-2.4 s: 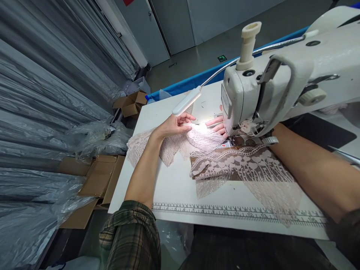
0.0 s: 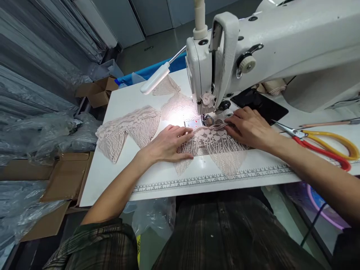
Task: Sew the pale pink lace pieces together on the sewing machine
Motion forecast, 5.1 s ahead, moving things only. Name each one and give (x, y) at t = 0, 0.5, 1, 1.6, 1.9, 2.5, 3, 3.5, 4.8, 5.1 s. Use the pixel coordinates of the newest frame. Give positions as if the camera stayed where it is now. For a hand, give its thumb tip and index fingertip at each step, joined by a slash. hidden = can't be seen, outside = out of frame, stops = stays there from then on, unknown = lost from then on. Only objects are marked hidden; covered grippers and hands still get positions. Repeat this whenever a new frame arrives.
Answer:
pale pink lace piece with two points: (211, 143) (209, 144) (207, 144) (192, 154) (192, 151) (189, 150) (188, 150) (190, 151) (190, 152) (193, 161)
left hand: (194, 157)/(196, 138) (205, 170)/(207, 143) (196, 146)/(196, 132) (191, 148)/(185, 130) (189, 144)/(182, 128) (187, 140)/(180, 127) (185, 142)/(181, 128) (186, 151)/(187, 139) (193, 130)/(185, 127) (199, 140)/(190, 129)
right hand: (225, 128)/(226, 126) (224, 133)/(226, 121) (215, 137)/(216, 134) (209, 139)/(203, 133) (208, 139)/(202, 133) (208, 142)/(201, 134) (206, 140)/(198, 131) (207, 141)/(198, 136) (193, 154)/(195, 144) (201, 177)/(202, 164)

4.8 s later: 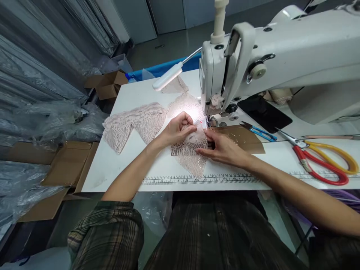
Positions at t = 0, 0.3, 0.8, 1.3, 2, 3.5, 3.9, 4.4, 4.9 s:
pale pink lace piece with two points: (192, 150) (195, 158) (200, 160) (199, 160) (200, 160) (204, 158) (201, 156) stops
left hand: (198, 129)/(190, 126) (202, 140)/(195, 128) (205, 140)/(200, 123) (205, 139)/(202, 124) (208, 141)/(203, 124) (206, 145)/(207, 136) (204, 143)/(206, 132) (196, 142)/(206, 132) (195, 150)/(207, 132)
right hand: (195, 152)/(198, 143) (202, 174)/(203, 163) (202, 136)/(200, 137) (204, 137)/(201, 135) (203, 134)/(205, 137) (221, 142)/(208, 142) (220, 143)/(209, 143) (216, 146)/(210, 148) (216, 146)/(207, 146)

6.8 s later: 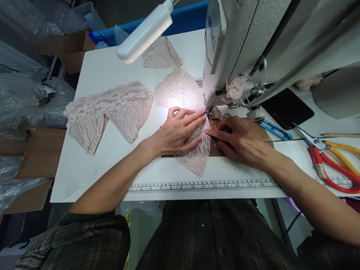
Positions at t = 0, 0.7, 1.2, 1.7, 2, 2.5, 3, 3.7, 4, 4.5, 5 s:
pale pink lace piece with two points: (197, 151) (198, 151) (198, 152) (197, 150) (198, 146) (201, 138) (196, 133) (197, 135) (196, 132) (194, 125) (192, 128)
left hand: (199, 138)/(208, 121) (200, 139)/(209, 121) (201, 140)/(207, 124) (201, 139)/(208, 124) (202, 134)/(207, 117) (201, 129)/(205, 111) (197, 157)/(196, 149) (194, 138)/(206, 135) (183, 134)/(205, 124) (197, 146)/(205, 143) (201, 150)/(201, 150)
right hand: (218, 139)/(206, 135) (217, 139)/(207, 134) (218, 140)/(206, 134) (217, 140)/(206, 132) (216, 137)/(206, 127) (226, 129)/(218, 118) (225, 147)/(214, 142) (210, 151)/(209, 145) (209, 160)/(202, 147) (221, 163)/(209, 160) (221, 135)/(207, 131)

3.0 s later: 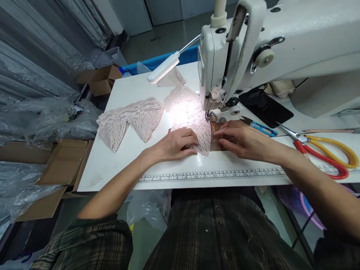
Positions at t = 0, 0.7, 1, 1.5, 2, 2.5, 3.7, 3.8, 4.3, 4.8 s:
pale pink lace piece with two points: (197, 131) (198, 133) (197, 131) (196, 126) (194, 129) (195, 127) (193, 126) (193, 126) (192, 123) (192, 119)
left hand: (198, 150)/(198, 145) (196, 135)/(205, 132) (187, 133)/(204, 125) (198, 143)/(206, 141) (202, 146)/(202, 147) (202, 141)/(204, 142) (203, 144)/(205, 144) (203, 143)/(205, 143) (204, 137)/(207, 136) (203, 136)/(207, 134)
right hand: (221, 141)/(212, 138) (209, 144)/(208, 140) (208, 154)/(203, 144) (218, 153)/(209, 153) (219, 134)/(207, 132) (218, 132)/(206, 129) (217, 135)/(207, 133) (216, 134)/(208, 130) (214, 135)/(206, 127) (225, 124)/(217, 123)

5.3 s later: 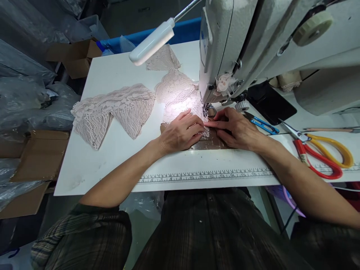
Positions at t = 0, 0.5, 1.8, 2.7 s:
pale pink lace piece with two points: (187, 111) (188, 113) (185, 107) (183, 105)
left hand: (201, 134)/(204, 132) (202, 135)/(201, 137) (201, 140)/(202, 134) (200, 136)/(204, 125)

